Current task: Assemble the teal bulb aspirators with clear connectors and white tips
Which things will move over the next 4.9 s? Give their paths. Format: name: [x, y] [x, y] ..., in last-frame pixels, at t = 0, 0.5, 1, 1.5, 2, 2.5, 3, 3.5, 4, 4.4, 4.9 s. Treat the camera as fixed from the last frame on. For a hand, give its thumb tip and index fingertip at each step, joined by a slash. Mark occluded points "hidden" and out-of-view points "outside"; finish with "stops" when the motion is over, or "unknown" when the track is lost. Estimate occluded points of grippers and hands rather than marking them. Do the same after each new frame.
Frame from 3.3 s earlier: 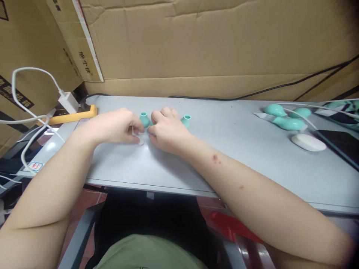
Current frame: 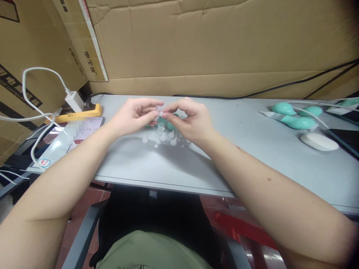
left hand: [165, 115]/[164, 105] [165, 114]/[164, 105] [164, 113]/[162, 103] [165, 113]/[163, 102] [167, 111]/[165, 104] [163, 111]/[164, 103] [166, 117]/[165, 113] [164, 113]/[163, 107] [163, 118]/[162, 108] [162, 118]/[163, 108] [162, 114]/[159, 104]
right hand: [163, 113]/[163, 117] [161, 115]/[164, 118] [162, 112]/[164, 117] [163, 111]/[165, 116] [159, 113]/[165, 114] [162, 118]/[159, 115] [159, 121]/[157, 119] [159, 118]/[158, 118] [160, 118]/[159, 120] [159, 118]/[158, 120] [161, 115]/[162, 115]

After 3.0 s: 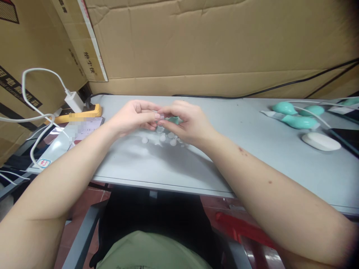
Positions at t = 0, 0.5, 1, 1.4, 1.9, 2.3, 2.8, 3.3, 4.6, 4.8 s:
teal bulb: [148, 124] [148, 124] [148, 124] [148, 124] [148, 124] [148, 119] [128, 90] [144, 114] [150, 116] [151, 117]
left hand: [165, 117]/[164, 113] [163, 113]/[162, 107] [163, 118]/[161, 108] [161, 118]/[163, 108] [161, 114]/[158, 104] [151, 121]/[150, 115] [136, 89]/[135, 91] [153, 119]/[153, 116] stops
right hand: [158, 121]/[156, 119] [159, 118]/[157, 118] [159, 118]/[158, 120] [158, 118]/[157, 120] [160, 115]/[161, 115] [164, 116]/[163, 114] [159, 123]/[157, 120] [161, 120]/[160, 118] [162, 117]/[164, 116] [163, 118]/[164, 117]

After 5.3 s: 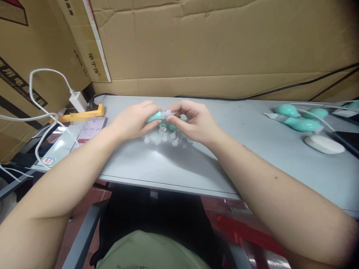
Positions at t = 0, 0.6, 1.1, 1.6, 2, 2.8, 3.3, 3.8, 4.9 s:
teal bulb: [154, 117] [156, 117] [155, 118] [156, 118] [156, 120] [139, 98] [145, 110] [144, 108] [147, 116]
clear connector: [167, 114] [168, 113] [167, 115] [167, 115] [167, 117] [151, 92] [154, 103] [155, 101] [159, 112]
white tip: [147, 139] [147, 139] [147, 139] [147, 139] [147, 139] [147, 139] [157, 130] [161, 129] [167, 114]
left hand: [158, 120]/[157, 116] [161, 120]/[159, 117] [159, 120]/[158, 116] [160, 120]/[158, 117] [160, 122]/[159, 118] [149, 98]/[145, 94] [153, 111]/[153, 109] [152, 109]/[152, 107] [159, 117]/[158, 118]
right hand: [166, 118]/[167, 117] [165, 117]/[168, 116] [164, 119]/[167, 118] [162, 119]/[167, 118] [163, 121]/[167, 120] [150, 141]/[145, 135] [159, 132]/[155, 132] [164, 127]/[164, 130] [167, 118]/[163, 114]

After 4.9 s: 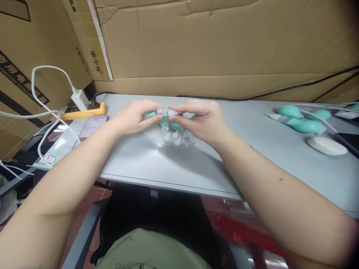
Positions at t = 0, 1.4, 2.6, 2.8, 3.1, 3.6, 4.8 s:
clear connector: [162, 111] [161, 114] [164, 116] [165, 115] [164, 115] [158, 108] [146, 105]
white tip: [171, 113] [168, 115] [170, 116] [170, 115] [169, 115] [170, 108] [147, 97]
left hand: [162, 116]/[161, 117] [163, 119]/[157, 123] [162, 120]/[157, 120] [164, 119]/[157, 118] [166, 118]/[159, 116] [160, 111]/[160, 109] [168, 128]/[172, 126]
right hand: [169, 117]/[166, 113] [169, 118]/[163, 117] [170, 118]/[165, 119] [170, 117]/[166, 121] [168, 116]/[168, 124] [168, 113]/[167, 108] [183, 129]/[180, 134]

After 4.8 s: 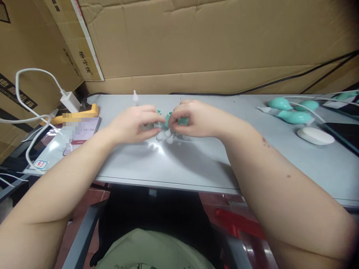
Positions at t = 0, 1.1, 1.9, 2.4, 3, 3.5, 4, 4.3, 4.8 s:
white tip: [160, 136] [157, 132] [156, 121] [157, 119] [156, 115] stops
left hand: [159, 127]/[164, 124] [153, 132]/[152, 133] [152, 124]/[148, 125] [156, 124]/[161, 113] [158, 120]/[160, 113] [157, 118]/[161, 113] stops
right hand: [175, 126]/[172, 132] [177, 134]/[175, 139] [165, 120]/[165, 123] [160, 118]/[160, 119] [159, 116]/[158, 117] [157, 118]/[161, 116] [162, 113]/[159, 115] stops

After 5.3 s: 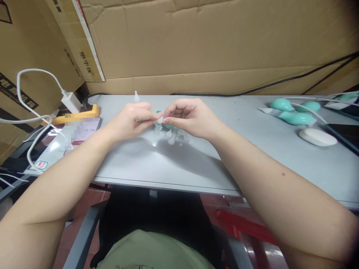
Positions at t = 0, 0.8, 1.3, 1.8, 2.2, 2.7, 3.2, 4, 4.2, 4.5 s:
white tip: [160, 120] [161, 117] [159, 136] stops
clear connector: [158, 128] [158, 128] [158, 128] [158, 128] [158, 128] [158, 128] [158, 126] [157, 120] stops
left hand: [162, 123]/[160, 123] [158, 119]/[161, 117] [153, 135]/[158, 138] [155, 135]/[163, 135] [156, 133]/[161, 132] [155, 127]/[160, 125] [157, 130]/[157, 127] [160, 117]/[157, 112] [159, 116]/[158, 112] [163, 117]/[159, 111]
right hand: [158, 122]/[164, 119] [163, 117]/[166, 119] [171, 130]/[167, 134] [170, 129]/[169, 133] [176, 126]/[173, 130] [183, 137]/[179, 141] [182, 135]/[180, 140] [160, 118]/[160, 119] stops

